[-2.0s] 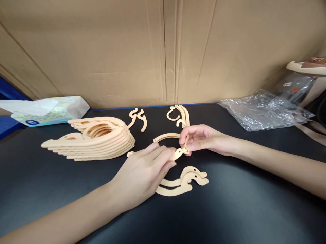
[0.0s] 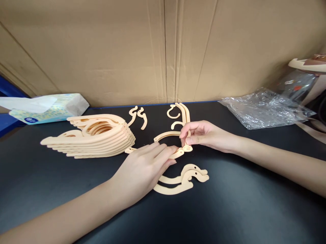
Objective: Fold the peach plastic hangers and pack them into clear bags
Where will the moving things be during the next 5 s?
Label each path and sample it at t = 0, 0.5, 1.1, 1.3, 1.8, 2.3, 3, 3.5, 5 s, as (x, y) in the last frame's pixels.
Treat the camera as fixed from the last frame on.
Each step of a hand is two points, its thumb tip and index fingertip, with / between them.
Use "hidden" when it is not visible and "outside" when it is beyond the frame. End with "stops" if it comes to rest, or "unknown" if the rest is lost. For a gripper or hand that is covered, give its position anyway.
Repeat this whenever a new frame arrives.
peach plastic hanger arm: (176, 155) (175, 156) (175, 154) (175, 154) (175, 155) (174, 155) (173, 155) (168, 155) (138, 168)
peach plastic hanger hook: (188, 133) (186, 133) (193, 133) (193, 134) (193, 134) (193, 136) (192, 136) (185, 136) (160, 119)
peach plastic hanger arm: (171, 133) (171, 133) (171, 133) (171, 133) (171, 133) (171, 133) (171, 133) (171, 133) (180, 144)
left hand: (175, 158)/(176, 154) (176, 159)/(176, 154) (174, 159)/(174, 153) (173, 159)/(175, 156) (171, 160)/(174, 160) (171, 160)/(172, 161) (171, 160)/(175, 155) (165, 157)/(176, 144) (168, 147)/(163, 149)
right hand: (183, 143)/(181, 141) (181, 145)/(184, 146) (179, 147)/(188, 145) (179, 147)/(188, 146) (179, 146)/(188, 147) (179, 152)/(188, 150) (178, 147)/(187, 150) (179, 146)/(179, 145) (187, 137)/(178, 141)

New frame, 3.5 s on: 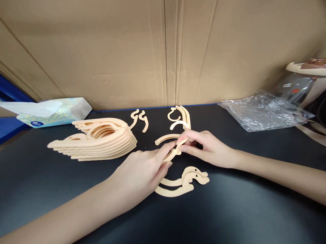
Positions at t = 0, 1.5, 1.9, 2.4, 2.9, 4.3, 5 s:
peach plastic hanger arm: (169, 158) (140, 170) (139, 173) (141, 175) (140, 176) (145, 173) (145, 174)
peach plastic hanger hook: (185, 139) (161, 123) (161, 123) (166, 126) (167, 127) (169, 127) (170, 129)
peach plastic hanger arm: (171, 136) (181, 146) (179, 148) (178, 150) (178, 151) (179, 154) (184, 151)
left hand: (166, 160)/(177, 147) (169, 150)/(164, 151) (167, 141)/(167, 150) (171, 144)/(177, 149) (172, 147)/(175, 151) (174, 151)/(169, 164) (174, 151)/(171, 166)
right hand: (179, 149)/(180, 147) (187, 140)/(179, 143) (177, 152)/(178, 149) (178, 151)/(177, 147) (180, 153)/(178, 148) (178, 156)/(181, 155) (178, 154)/(179, 152)

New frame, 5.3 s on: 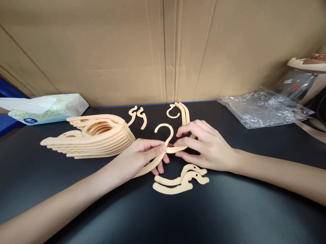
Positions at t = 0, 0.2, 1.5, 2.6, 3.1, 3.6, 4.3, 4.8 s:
peach plastic hanger arm: (143, 171) (143, 172) (144, 171) (149, 171) (163, 159) (165, 160) (166, 160) (174, 163)
peach plastic hanger hook: (169, 126) (169, 126) (166, 126) (163, 131) (163, 131) (165, 131) (162, 132) (165, 135)
peach plastic hanger arm: (188, 142) (185, 134) (174, 128) (170, 132) (170, 132) (173, 132) (170, 133) (171, 133)
left hand: (173, 148)/(169, 162) (173, 149)/(168, 163) (173, 149)/(169, 163) (177, 154)/(174, 151) (177, 166)/(177, 148) (177, 166)/(177, 145) (176, 167)/(178, 147) (176, 168)/(180, 146)
right hand: (178, 149)/(177, 148) (178, 146)/(178, 146) (176, 156)/(167, 148) (176, 155)/(170, 145) (176, 154)/(170, 149) (174, 156)/(171, 145) (174, 160)/(170, 147) (175, 155)/(176, 146)

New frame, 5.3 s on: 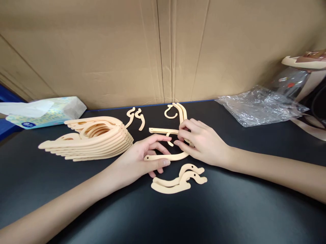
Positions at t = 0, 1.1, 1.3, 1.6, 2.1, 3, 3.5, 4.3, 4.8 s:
peach plastic hanger arm: (170, 157) (171, 158) (171, 158) (171, 158) (173, 156) (178, 153) (181, 154) stops
peach plastic hanger hook: (169, 139) (168, 142) (168, 142) (169, 143) (170, 144) (177, 144) (180, 143) hidden hidden
peach plastic hanger arm: (171, 131) (168, 135) (168, 136) (168, 136) (168, 137) (171, 140) (173, 141) stops
left hand: (173, 161)/(172, 142) (160, 160)/(173, 157) (161, 160)/(174, 156) (162, 159)/(176, 155) (165, 158)/(173, 155) (164, 156)/(169, 157) (167, 158)/(176, 155) (169, 163)/(177, 160) (181, 191)/(184, 176)
right hand: (176, 141)/(180, 142) (180, 137)/(180, 142) (181, 137)/(179, 142) (182, 138)/(180, 143) (180, 140)/(176, 142) (183, 140)/(176, 142) (182, 139)/(176, 141) (180, 141)/(178, 147) (181, 142)/(178, 147)

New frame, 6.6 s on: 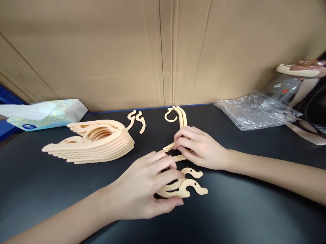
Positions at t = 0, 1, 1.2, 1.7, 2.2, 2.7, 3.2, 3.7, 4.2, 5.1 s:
peach plastic hanger arm: (172, 146) (172, 146) (171, 146) (171, 146) (172, 147) (171, 147) (172, 146) (175, 145) (182, 141) (182, 140)
notched peach hanger end piece: (181, 193) (181, 192) (181, 193) (183, 199) (183, 199) (182, 198) (181, 196) (174, 168) (153, 160) (161, 159)
left hand: (182, 199)/(184, 182) (183, 198)/(184, 182) (184, 204)/(184, 181) (185, 219)/(183, 184) (186, 214)/(185, 183) (184, 208)/(183, 184) (179, 194)/(181, 187) (167, 165)/(170, 173) (165, 158)/(145, 170) (162, 161)/(155, 171)
right hand: (180, 146)/(177, 152) (179, 146)/(177, 151) (179, 146)/(177, 151) (179, 146)/(177, 152) (180, 146)/(177, 152) (179, 146)/(176, 151) (178, 148)/(179, 153) (179, 143)/(181, 148) (192, 150)/(191, 153) (191, 159)/(191, 162)

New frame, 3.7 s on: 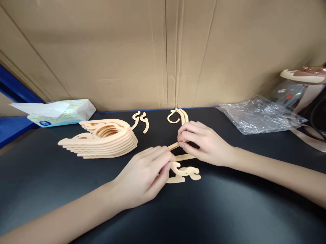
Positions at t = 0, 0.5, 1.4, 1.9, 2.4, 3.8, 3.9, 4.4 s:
peach plastic hanger arm: (176, 145) (184, 141) (184, 141) (184, 140) (185, 139) (182, 141) stops
notched peach hanger end piece: (174, 166) (155, 158) (163, 157) (164, 156) (162, 162) (165, 164) stops
left hand: (168, 162)/(170, 171) (166, 156)/(147, 167) (163, 159)/(157, 169) (164, 157)/(161, 165) (174, 165)/(161, 167) (172, 167)/(155, 168) (171, 167)/(154, 169) (172, 166)/(157, 166)
right hand: (180, 143)/(182, 147) (192, 151)/(191, 153) (191, 159)/(191, 161) (192, 157)/(190, 160) (190, 160)/(188, 161) (190, 162)/(187, 164) stops

